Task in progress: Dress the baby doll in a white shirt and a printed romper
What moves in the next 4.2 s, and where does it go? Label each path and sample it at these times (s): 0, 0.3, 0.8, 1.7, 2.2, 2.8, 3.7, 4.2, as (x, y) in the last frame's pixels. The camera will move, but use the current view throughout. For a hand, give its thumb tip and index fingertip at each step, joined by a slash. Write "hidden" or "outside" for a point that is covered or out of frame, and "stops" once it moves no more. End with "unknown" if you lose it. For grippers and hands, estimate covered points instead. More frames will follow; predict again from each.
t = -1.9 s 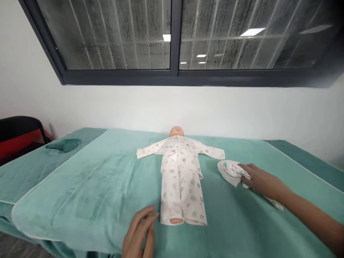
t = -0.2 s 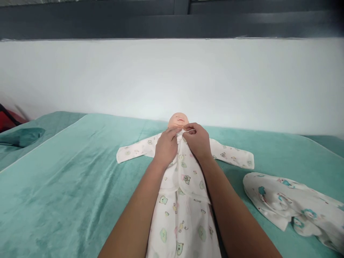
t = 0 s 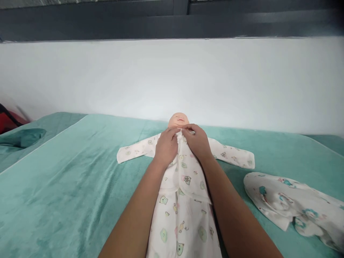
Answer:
white shirt with green animal print: (183, 162) (183, 162) (183, 163) (184, 170) (185, 173) (204, 171) (221, 161) (218, 171)
left hand: (174, 135)/(183, 130) (174, 136)/(183, 129) (176, 137)/(184, 134) (181, 150)/(184, 152) (185, 161)/(184, 157) (140, 152)/(144, 144) (161, 142)/(170, 135) (150, 140)/(156, 135)
right hand: (185, 131)/(182, 129) (184, 132)/(181, 128) (187, 127)/(184, 130) (181, 134)/(186, 146) (181, 146)/(180, 154) (197, 144)/(201, 146) (196, 139)/(192, 133) (228, 149)/(229, 144)

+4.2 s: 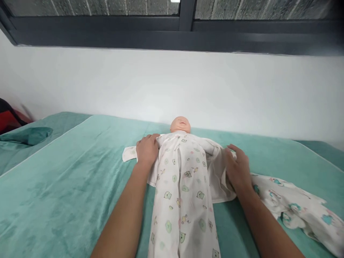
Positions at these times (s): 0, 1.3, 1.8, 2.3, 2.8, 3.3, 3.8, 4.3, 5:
baby doll: (181, 161) (181, 161) (181, 161) (181, 160) (183, 161) (193, 154) (183, 157) (179, 157) (175, 154)
white shirt with green animal print: (216, 171) (223, 172) (223, 181) (219, 164) (156, 169) (160, 169) (223, 162) (218, 178) (218, 175)
left hand: (154, 141)/(159, 137) (160, 140)/(161, 136) (156, 140)/(156, 142) (153, 140)/(154, 143) (151, 141)/(153, 144) (147, 146)/(152, 139) (160, 144)/(160, 135) (150, 145)/(151, 136) (208, 148)/(207, 145)
right hand: (225, 151)/(226, 147) (251, 176)/(247, 162) (202, 153)/(196, 147) (164, 146)/(163, 142) (160, 150)/(161, 145) (177, 134)/(175, 131) (163, 135)/(159, 135) (216, 148)/(211, 141) (215, 146)/(210, 138)

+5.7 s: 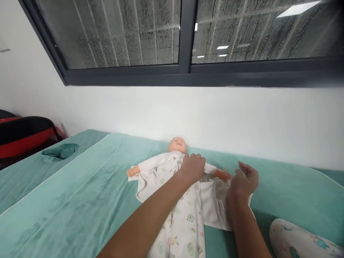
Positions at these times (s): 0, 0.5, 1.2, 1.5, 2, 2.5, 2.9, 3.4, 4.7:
baby doll: (175, 173) (178, 182) stops
white shirt with green animal print: (216, 201) (221, 207) stops
white pants with green animal print: (183, 224) (177, 215) (176, 247) (174, 253) outside outside outside outside hidden
left hand: (202, 167)/(203, 165) (176, 163)/(172, 165) (162, 201)/(160, 195) (156, 218)/(159, 206) (158, 238)/(157, 212) outside/(158, 233) outside outside unknown
right hand: (238, 169)/(239, 162) (185, 169)/(188, 169) (189, 187)/(197, 195) (189, 216)/(195, 215) (185, 236)/(192, 228) (188, 250)/(194, 246) outside outside unknown

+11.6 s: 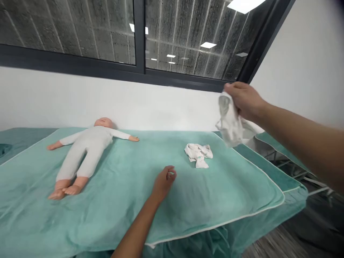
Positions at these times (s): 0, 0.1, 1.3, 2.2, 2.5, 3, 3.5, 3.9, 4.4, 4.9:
white shirt with teal print: hidden hidden (140, 184) (147, 170) (157, 171) (152, 168) (154, 163) (153, 162) stops
white romper with teal print: (198, 154) (198, 154) (220, 171) stops
left hand: (174, 173)/(173, 167) (172, 172)/(168, 164) (133, 171)/(136, 173) (98, 164)/(109, 156) (109, 150)/(114, 150) (140, 161)/(143, 158) (141, 154)/(139, 148) (139, 152)/(140, 146) (141, 153)/(138, 150) (147, 165)/(147, 160)

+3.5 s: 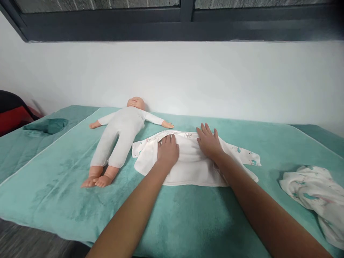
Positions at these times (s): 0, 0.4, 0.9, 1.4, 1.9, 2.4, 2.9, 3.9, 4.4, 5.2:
left hand: (176, 145)/(174, 137) (175, 143)/(175, 135) (176, 143)/(172, 138) (185, 163)/(186, 156) (173, 188)/(180, 183) (182, 189)/(178, 193) (180, 183)/(178, 191) (179, 193)/(179, 198) (177, 193)/(176, 199) (175, 185)/(175, 192)
right hand: (199, 139)/(196, 131) (198, 142)/(202, 137) (196, 141)/(199, 133) (198, 157)/(197, 148) (214, 182)/(214, 182) (240, 159)/(244, 157) (251, 143)/(253, 138) (148, 142)/(148, 140) (137, 141)/(139, 140) (199, 164)/(200, 152)

